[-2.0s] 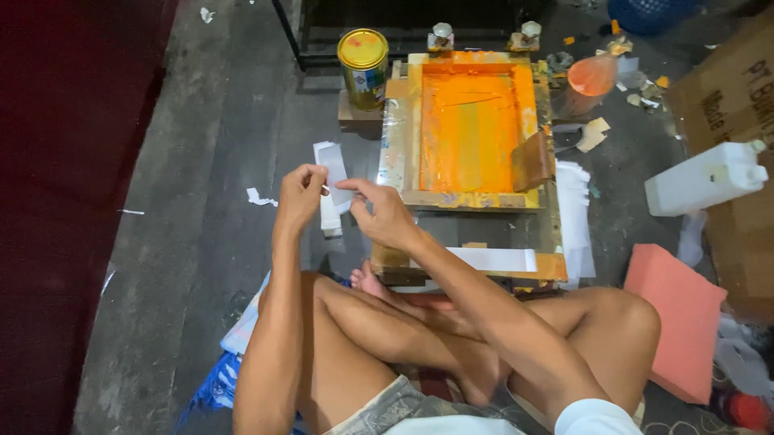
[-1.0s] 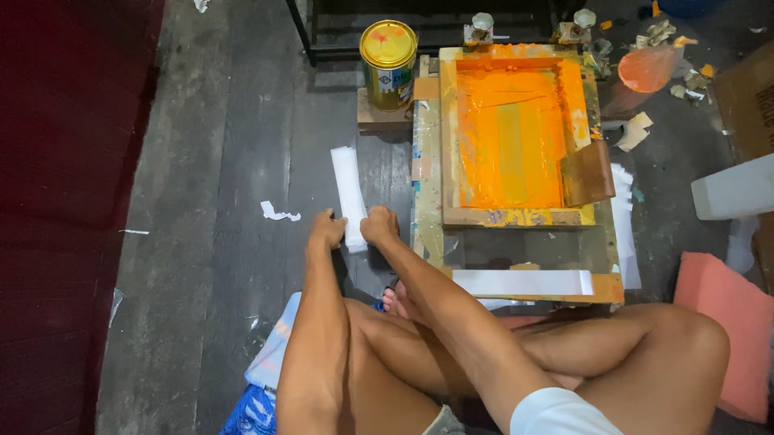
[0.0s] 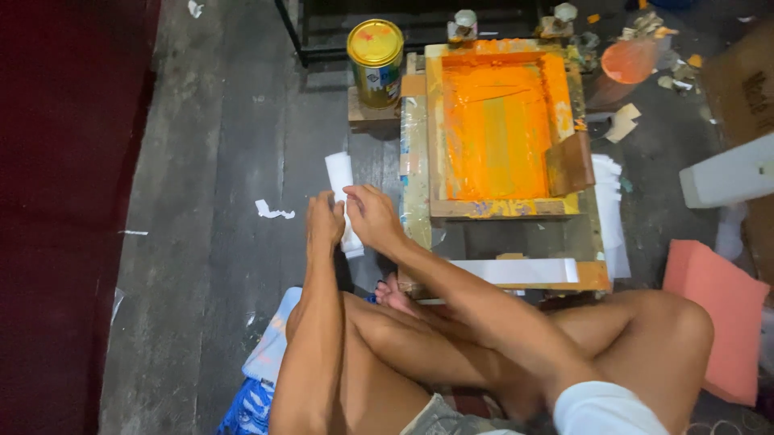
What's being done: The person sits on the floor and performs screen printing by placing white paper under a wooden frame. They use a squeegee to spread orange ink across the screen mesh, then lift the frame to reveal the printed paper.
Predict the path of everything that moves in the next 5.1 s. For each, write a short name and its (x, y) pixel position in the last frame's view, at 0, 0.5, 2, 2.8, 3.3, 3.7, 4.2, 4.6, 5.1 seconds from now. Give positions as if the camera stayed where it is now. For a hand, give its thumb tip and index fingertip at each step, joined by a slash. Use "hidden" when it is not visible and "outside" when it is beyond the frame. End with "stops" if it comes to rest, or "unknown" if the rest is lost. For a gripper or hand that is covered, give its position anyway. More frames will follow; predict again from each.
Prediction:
white paper strip: (510, 271) (510, 271) (527, 263) (529, 266) (537, 253) (542, 253) (601, 272) (525, 259) (515, 252)
left hand: (339, 200)/(331, 195) (484, 270)/(483, 250) (479, 261)/(480, 258) (468, 274)/(473, 272) (442, 240)/(455, 250) (475, 255)/(474, 236) (512, 260)/(517, 256) (457, 254)/(461, 251) (451, 252)/(458, 252)
right hand: (350, 200)/(345, 190) (511, 254)/(501, 247) (581, 260)/(568, 251) (602, 250)/(590, 242) (620, 246)/(607, 236) (616, 246)/(604, 234) (527, 278)/(513, 254) (583, 247)/(550, 238) (577, 250)/(567, 237)

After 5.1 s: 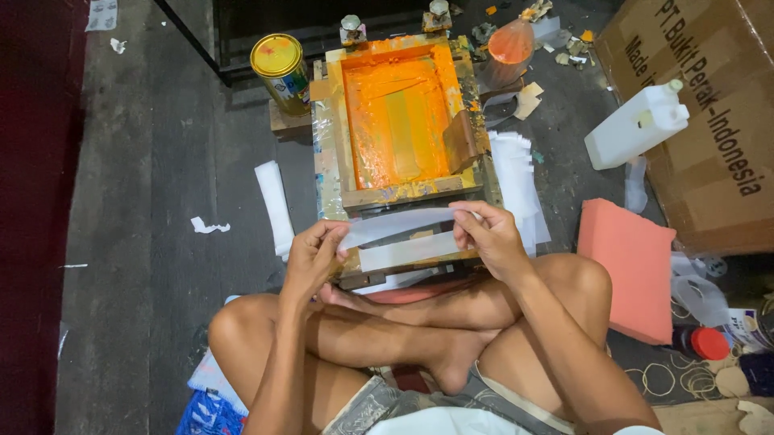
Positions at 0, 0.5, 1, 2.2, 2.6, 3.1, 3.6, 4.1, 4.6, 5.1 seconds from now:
white paper strip: (400, 222) (404, 234) (419, 227) (451, 232) (415, 208) (416, 202) (462, 196) (418, 203) (408, 148) (404, 149)
wooden printing screen with orange ink: (399, 121) (399, 121) (399, 121) (399, 121) (399, 121) (399, 121) (398, 116) (394, 108) (392, 56) (391, 53)
left hand: (345, 230)/(353, 231) (381, 227)/(381, 203) (389, 246)/(396, 242) (385, 223)/(397, 221) (345, 215)/(357, 214) (346, 213)/(358, 215) (365, 215)/(338, 188) (352, 194)/(330, 173) (321, 102)/(298, 81) (320, 96)/(299, 78)
right hand: (460, 213)/(453, 204) (440, 239)/(436, 208) (470, 209)/(462, 204) (419, 219)/(403, 212) (456, 196)/(446, 201) (481, 185)/(472, 191) (497, 198)/(500, 190) (444, 220)/(436, 217) (416, 218)/(414, 198) (413, 212)/(412, 197)

